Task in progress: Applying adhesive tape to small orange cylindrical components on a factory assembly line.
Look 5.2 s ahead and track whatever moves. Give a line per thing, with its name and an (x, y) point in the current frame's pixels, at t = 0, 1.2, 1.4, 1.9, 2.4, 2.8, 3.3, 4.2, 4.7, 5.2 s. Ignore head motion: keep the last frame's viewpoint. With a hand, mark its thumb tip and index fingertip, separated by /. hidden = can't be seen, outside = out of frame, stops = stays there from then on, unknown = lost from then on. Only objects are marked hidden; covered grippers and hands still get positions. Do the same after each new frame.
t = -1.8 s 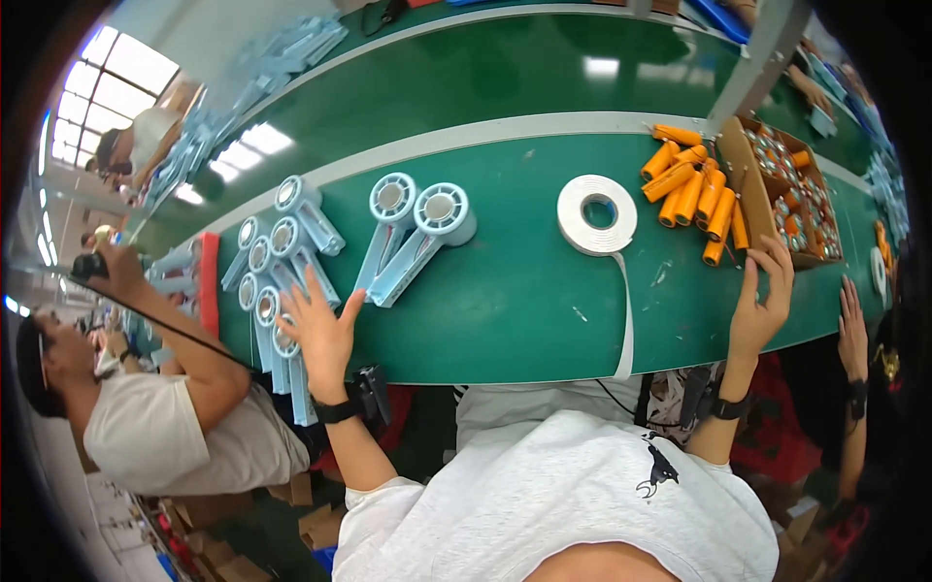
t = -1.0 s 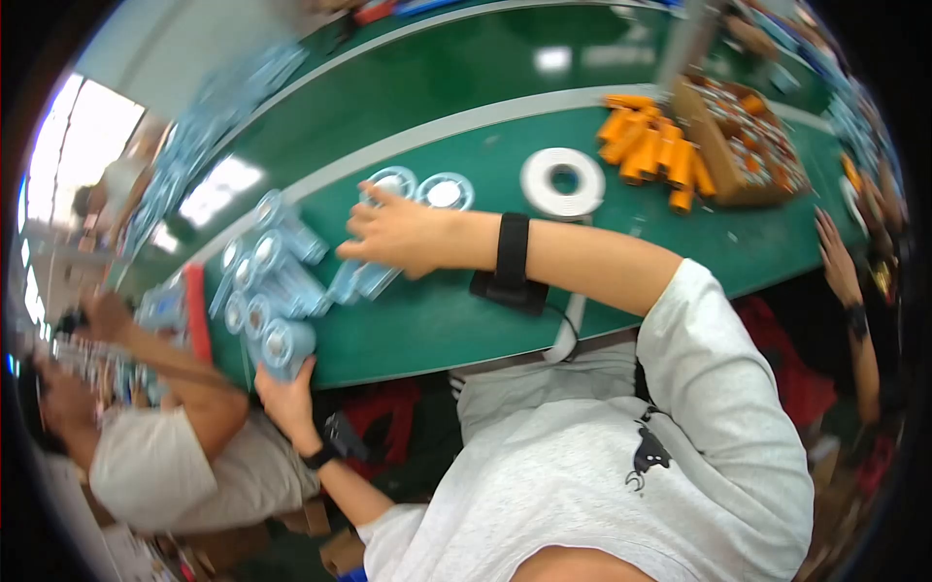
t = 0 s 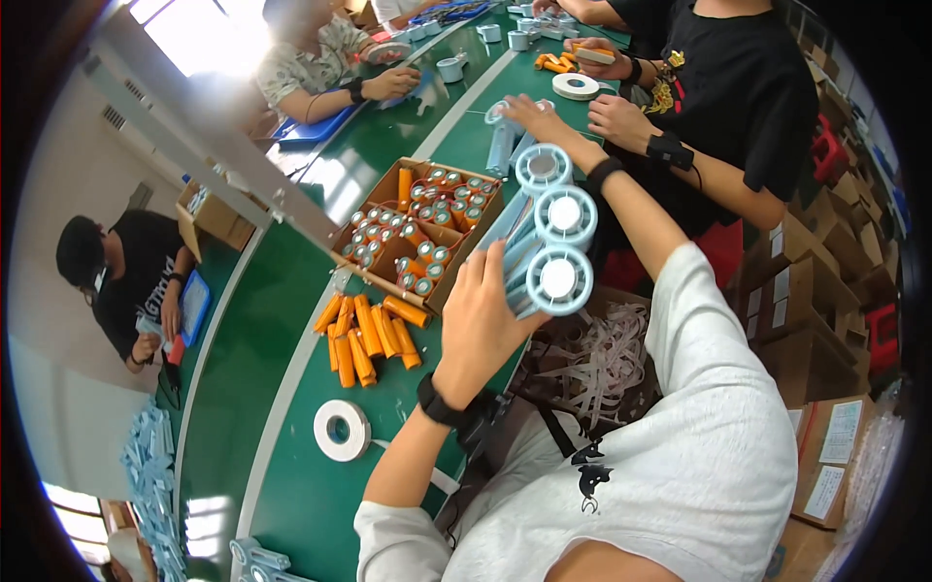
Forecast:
pair of light blue fan housings: (513, 131) (391, 237) (391, 237) hidden hidden hidden hidden hidden hidden hidden
bunch of three light blue fan housings: (542, 233) (557, 175) stops
pair of light blue fan housings: (262, 562) (262, 562) (262, 562) (264, 554) (256, 544) (283, 296) (462, 130) (470, 148) stops
light blue fan housing: hidden hidden hidden hidden outside outside (294, 565) (279, 496) (281, 509) (281, 509)
light blue fan housing: hidden hidden hidden hidden (256, 574) (257, 578) (264, 554) (250, 485) (255, 495) (255, 495)
left hand: (537, 310)/(502, 243) (263, 550)/(240, 571) (253, 571)/(232, 577) (253, 563)/(238, 554) (298, 581)/outside outside (305, 568)/(282, 574) (284, 503)/(254, 515) (361, 462)/(331, 432) (365, 464)/(342, 438)
right hand: (534, 139)/(510, 113) (457, 421)/(436, 413) (413, 449)/(396, 448) (334, 575)/(278, 554) (284, 536)/(261, 519) (339, 344)/(313, 268) (474, 151)/(483, 135) (374, 363)/(373, 356) (391, 373)/(385, 361) (489, 163)/(486, 137)

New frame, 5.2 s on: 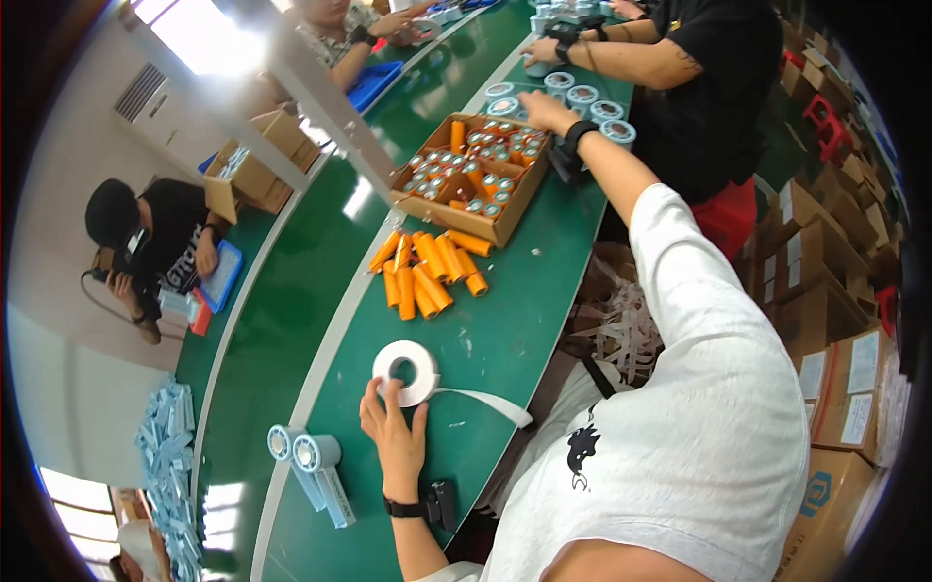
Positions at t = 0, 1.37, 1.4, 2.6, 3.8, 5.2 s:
white adhesive tape roll: (405, 372) (342, 396) (342, 397) (346, 398) (351, 394) (366, 443)
orange cylindrical battery: hidden hidden hidden (445, 230) (379, 360) (404, 342)
orange cylindrical battery: hidden (422, 252) (423, 252) (417, 360) stops
left hand: (417, 411)/(394, 384) (384, 406)/(349, 393) (382, 406)/(347, 393) (387, 408)/(352, 392) (393, 414)/(365, 393) (366, 460)/(360, 441)
right hand: (525, 127)/(520, 105) (424, 263)/(426, 242) (422, 265)/(423, 243) (455, 237)/(430, 219) (377, 370)/(368, 345) (406, 349)/(385, 319)

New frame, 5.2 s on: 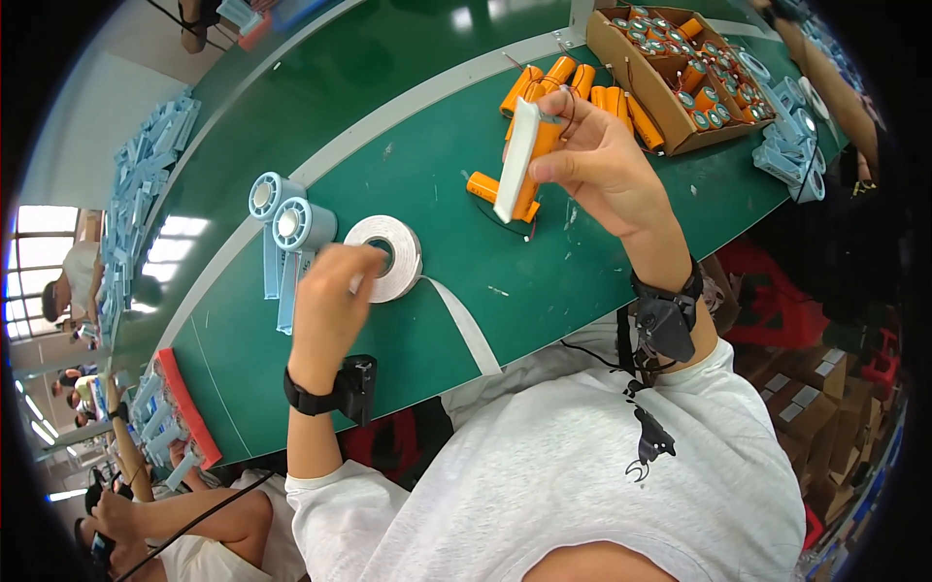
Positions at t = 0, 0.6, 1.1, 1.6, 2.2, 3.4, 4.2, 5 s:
light blue fan housing: (300, 247) (373, 246) (517, 245) (527, 243) stops
orange cylindrical battery: (530, 163) (615, 187) (668, 222) (616, 248) (569, 271) (613, 291) (552, 268) (560, 262)
left hand: (361, 267)/(368, 241) (348, 244)/(338, 158) (498, 273)/(514, 246) (515, 254)/(515, 242) (522, 232)/(521, 215) (517, 223)/(517, 219) (520, 222)/(511, 215) (493, 254)/(521, 202)
right hand: (529, 173)/(523, 119) (613, 220)/(610, 166) (660, 238)/(669, 184) (606, 265)/(618, 201) (580, 288)/(580, 260) (623, 305)/(658, 289) (557, 262)/(554, 252) (583, 273)/(555, 241)

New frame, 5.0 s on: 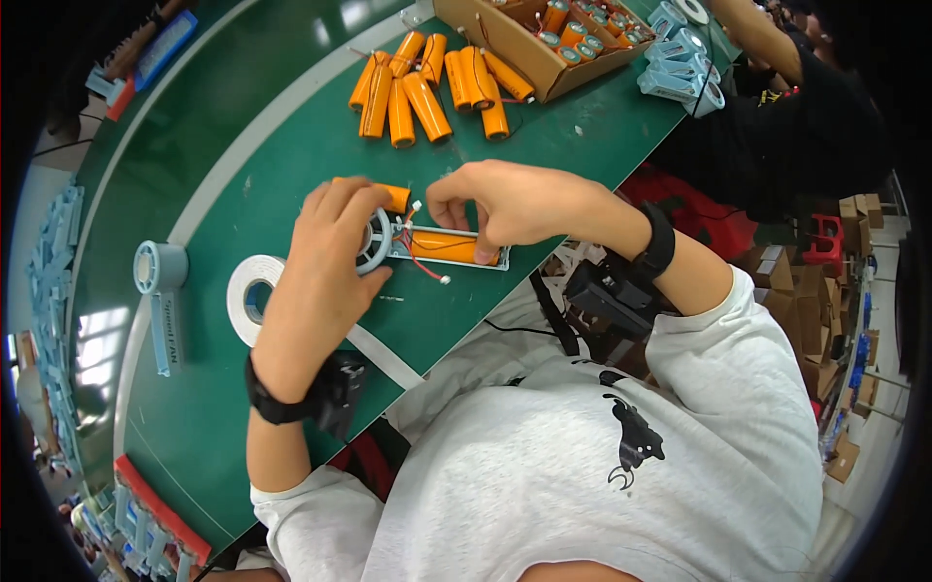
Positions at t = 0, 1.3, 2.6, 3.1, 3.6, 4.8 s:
light blue fan housing: (408, 242) (318, 2) (318, 2) (318, 2) (318, 2) hidden
light blue fan housing: (162, 291) (162, 291) (162, 291) (164, 280) (261, 326) (254, 333)
white adhesive tape roll: (264, 300) (269, 256) (364, 243) (384, 212) stops
orange cylindrical battery: (451, 247) (266, 35) (266, 35) (266, 35) hidden hidden
orange cylindrical battery: (382, 195) (422, 247) (436, 37) (420, 102) (324, 252) (291, 319)
left hand: (379, 261)/(390, 197) (320, 285)/(281, 252) (370, 258)/(336, 228) (165, 285)/(144, 241) (251, 343)/(222, 287) (252, 318)/(251, 323)
right hand: (483, 251)/(445, 227) (375, 264)/(363, 242) (453, 6)/outside (434, 118)/(429, 71) (370, 265)/(315, 212) (313, 305)/(302, 303)

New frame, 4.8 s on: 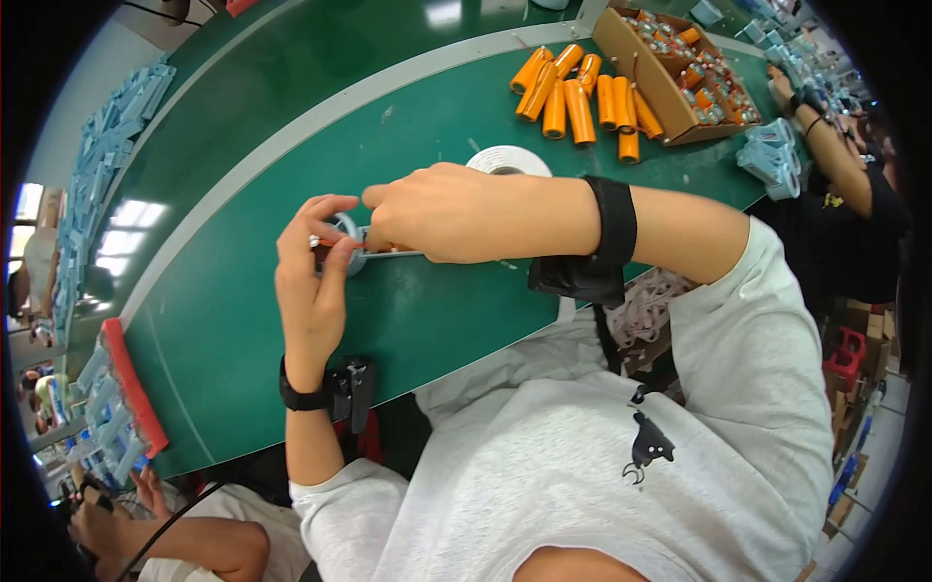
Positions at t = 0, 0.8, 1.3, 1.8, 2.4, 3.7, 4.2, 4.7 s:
light blue fan housing: (364, 243) (377, 252) (389, 240) (357, 247) (324, 49) outside stops
white adhesive tape roll: (508, 172) (508, 172) (508, 172) (508, 172) (508, 172) (432, 146) (457, 166) (463, 180)
orange cylindrical battery: (403, 246) (416, 266) (422, 242) (393, 245) (345, 33) outside stops
orange cylindrical battery: hidden hidden hidden (555, 109) (561, 121) (610, 158) (536, 141) (544, 118)
left hand: (346, 236)/(342, 241) (350, 237)/(348, 243) (351, 243)/(347, 243) (357, 272)/(336, 220) (308, 69)/(292, 22) (434, 213)/(438, 157) (476, 225)/(480, 180) (497, 220)/(476, 187)
right hand: (412, 246)/(399, 241) (363, 248)/(335, 215) (390, 249)/(349, 209) (415, 249)/(390, 213) (563, 120)/(583, 108) (598, 153)/(573, 125) (529, 129)/(499, 97) (551, 89)/(530, 71)

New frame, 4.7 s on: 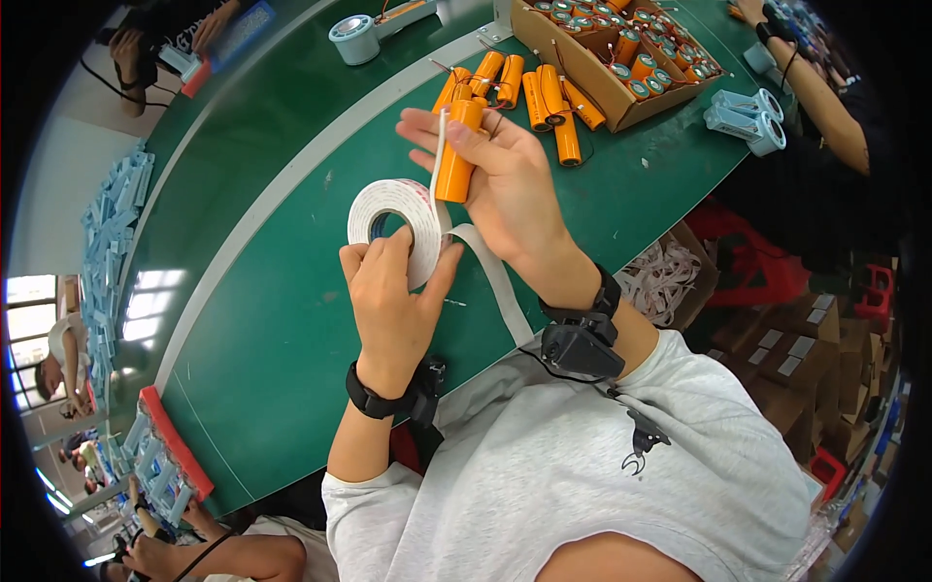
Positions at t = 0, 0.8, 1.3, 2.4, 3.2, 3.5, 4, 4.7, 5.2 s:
orange cylindrical battery: (457, 151) (680, 200) (745, 263) (574, 264) (531, 286) (489, 289) (460, 320) (460, 316) (432, 308)
light blue fan housing: (748, 128) (748, 128) (748, 128) (251, 150) (354, 316) (366, 338) (400, 312) stops
light blue fan housing: (751, 105) (751, 105) (751, 105) (224, 151) (264, 312) stops
left hand: (444, 259)/(413, 235) (407, 236)/(418, 217) (682, 206)/(699, 178) (248, 188)/(212, 160) (356, 299)/(319, 230) (344, 354)/(344, 299) (401, 329)/(402, 317) (395, 319)/(389, 317) (378, 320)/(371, 292)
right hand: (451, 122)/(435, 104) (683, 193)/(678, 153) (738, 271)/(740, 240) (565, 290)/(561, 249) (530, 305)/(514, 260) (492, 304)/(474, 253) (472, 330)/(448, 295) (463, 314)/(453, 311) (433, 306)/(434, 297)

